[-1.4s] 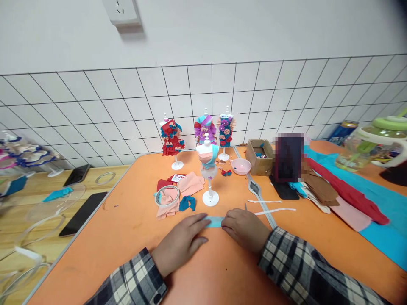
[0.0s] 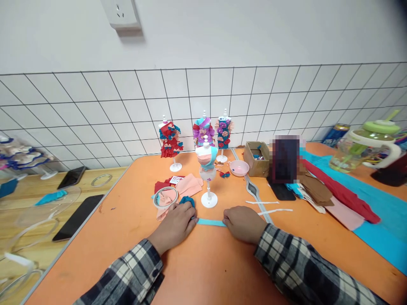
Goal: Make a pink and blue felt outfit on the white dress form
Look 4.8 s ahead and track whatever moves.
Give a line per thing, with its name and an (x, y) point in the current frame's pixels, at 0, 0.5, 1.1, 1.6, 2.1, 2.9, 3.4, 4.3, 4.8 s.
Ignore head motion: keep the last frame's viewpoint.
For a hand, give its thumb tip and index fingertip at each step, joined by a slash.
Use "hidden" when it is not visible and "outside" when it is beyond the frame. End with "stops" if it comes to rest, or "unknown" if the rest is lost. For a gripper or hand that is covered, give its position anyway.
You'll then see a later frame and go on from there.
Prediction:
light blue felt strip: (211, 223) (213, 222) (216, 223) (208, 223) (208, 228) (209, 229) (213, 228) (216, 229) (218, 228)
left hand: (197, 218)/(195, 221) (221, 254)/(222, 220) (221, 258)/(221, 225) (201, 224)/(201, 206) (200, 229)/(199, 232) (194, 230)/(196, 232) (200, 246)/(215, 228) (218, 278)/(215, 231) (219, 280)/(218, 233)
right hand: (226, 220)/(229, 224) (224, 221)/(229, 224) (226, 243)/(219, 224) (226, 222)/(224, 222) (217, 227)/(216, 230) (227, 225)/(224, 230) (221, 225)/(222, 227) (224, 244)/(217, 221) (226, 224)/(231, 229)

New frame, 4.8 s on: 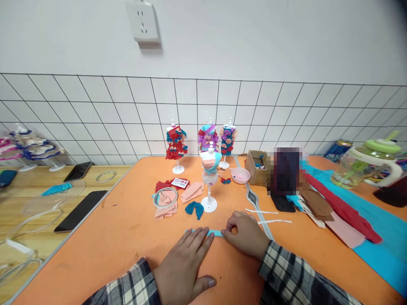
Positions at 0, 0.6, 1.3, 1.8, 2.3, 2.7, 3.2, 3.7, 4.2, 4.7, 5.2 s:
light blue felt strip: (216, 233) (216, 233) (215, 233) (187, 247) (173, 225) (167, 204) (171, 203) (168, 201) (167, 204) (167, 221) (175, 216)
dark teal felt bow: (195, 208) (195, 208) (195, 208) (166, 208) (165, 205) (170, 198) (171, 189) hidden hidden hidden hidden
left hand: (215, 286)/(216, 238) (222, 284)/(218, 237) (221, 283)/(217, 237) (176, 262)/(181, 250) (164, 215)/(173, 212) (172, 187)/(180, 183) (174, 185)/(180, 185) (172, 188)/(179, 184) (170, 204)/(171, 191) (172, 227)/(163, 238) (174, 231)/(180, 223)
right hand: (224, 230)/(229, 235) (227, 226)/(230, 227) (228, 233)/(221, 216) (181, 223)/(177, 214) (183, 204)/(180, 205) (184, 197)/(181, 199) (181, 202)/(178, 195) (169, 208)/(172, 201) (177, 203)/(173, 202) (160, 231)/(156, 207) (175, 217)/(170, 217)

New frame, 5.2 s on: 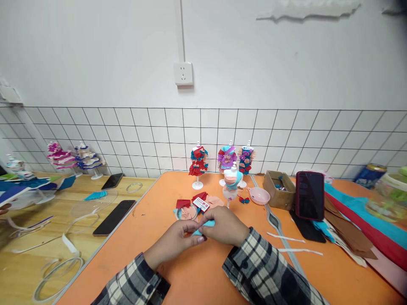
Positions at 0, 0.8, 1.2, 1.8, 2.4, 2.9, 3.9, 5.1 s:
light blue felt strip: (203, 227) (209, 224) (218, 228) (236, 179) (252, 178) (252, 186) (238, 186) (234, 194)
white dress form with pink and blue felt: (231, 185) (231, 185) (231, 185) (237, 182) (253, 195) (251, 192) (238, 190) (238, 199)
left hand: (205, 241)/(207, 236) (201, 234)/(200, 251) (200, 235)/(205, 231) (241, 189)/(241, 184) (254, 208)/(228, 175) (251, 206)/(255, 193) (247, 199)/(248, 192) (249, 205)/(249, 202)
right hand: (203, 228)/(198, 228) (216, 215)/(216, 217) (227, 216)/(223, 221) (247, 176)/(245, 180) (260, 172)/(259, 176) (259, 182)/(259, 187) (250, 195)/(253, 189) (244, 204)/(238, 194)

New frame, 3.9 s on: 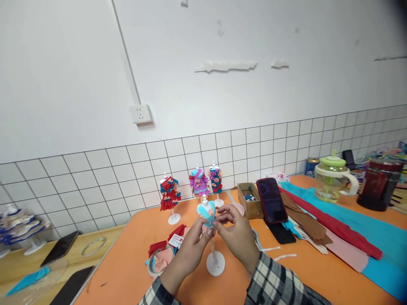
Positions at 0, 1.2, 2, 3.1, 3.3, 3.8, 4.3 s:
light blue felt strip: (205, 214) (202, 225) (208, 238) outside outside outside outside
white dress form with pink and blue felt: (208, 219) (208, 229) (215, 234) outside outside (207, 302) (208, 295)
left hand: (214, 228)/(216, 218) (213, 235)/(217, 230) (208, 238)/(210, 228) outside (201, 302)/outside (199, 298)/(211, 297) (183, 267)/(187, 268)
right hand: (215, 223)/(218, 214) (211, 235)/(205, 225) (215, 238)/(210, 228) outside (211, 299)/(216, 303) (257, 250)/(251, 243) (291, 245)/(289, 247)

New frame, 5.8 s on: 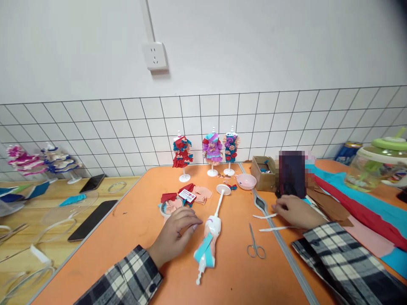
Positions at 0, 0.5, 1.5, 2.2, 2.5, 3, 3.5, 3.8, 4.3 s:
light blue felt strip: (208, 254) (209, 256) (210, 261) (208, 257) (210, 254) (210, 254) (208, 254) (208, 255) (203, 265)
white dress form with pink and blue felt: (210, 240) (210, 243) (213, 241) (210, 244) (212, 242) (212, 242) (210, 241) (210, 241) (205, 248)
short white tape strip: (266, 216) (258, 217) hidden hidden (236, 258) (254, 219) (260, 222) (264, 224) (272, 228)
left hand: (195, 225)/(202, 225) (200, 227)/(208, 225) (217, 261)/(221, 263) (204, 233)/(206, 245) (228, 283)/(232, 243) (192, 230)/(209, 216) (197, 240)/(211, 226) (195, 236)/(206, 222) (206, 243)/(212, 253)
right hand: (271, 205)/(280, 216) (268, 210)/(269, 216) (230, 253)/(225, 251) (245, 269)/(234, 264) (243, 237)/(247, 198) (257, 216)/(256, 191) (270, 215)/(271, 193) (268, 212)/(273, 187) (223, 248)/(207, 232)

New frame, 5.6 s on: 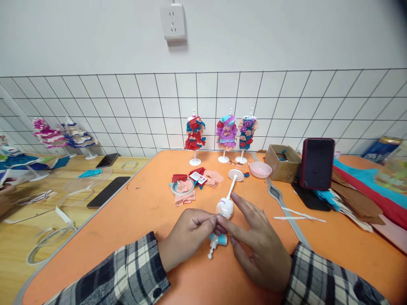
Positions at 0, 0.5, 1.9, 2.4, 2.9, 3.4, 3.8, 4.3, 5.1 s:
light blue felt strip: (222, 239) (221, 235) (221, 229) (222, 230) (224, 231) (224, 231) (224, 230) (226, 229) (224, 239)
left hand: (222, 219)/(229, 239) (219, 215)/(225, 230) (214, 228)/(214, 229) (216, 230)/(219, 231) (215, 229)/(221, 231) (217, 229)/(221, 230) (218, 227)/(220, 230) (214, 228)/(223, 230) (219, 229)/(222, 196)
right hand: (241, 238)/(219, 217) (233, 237)/(221, 211) (235, 235)/(222, 221) (227, 230)/(217, 220) (231, 232)/(218, 220) (234, 232)/(219, 219) (239, 223)/(223, 213) (237, 229)/(224, 212) (219, 222)/(219, 218)

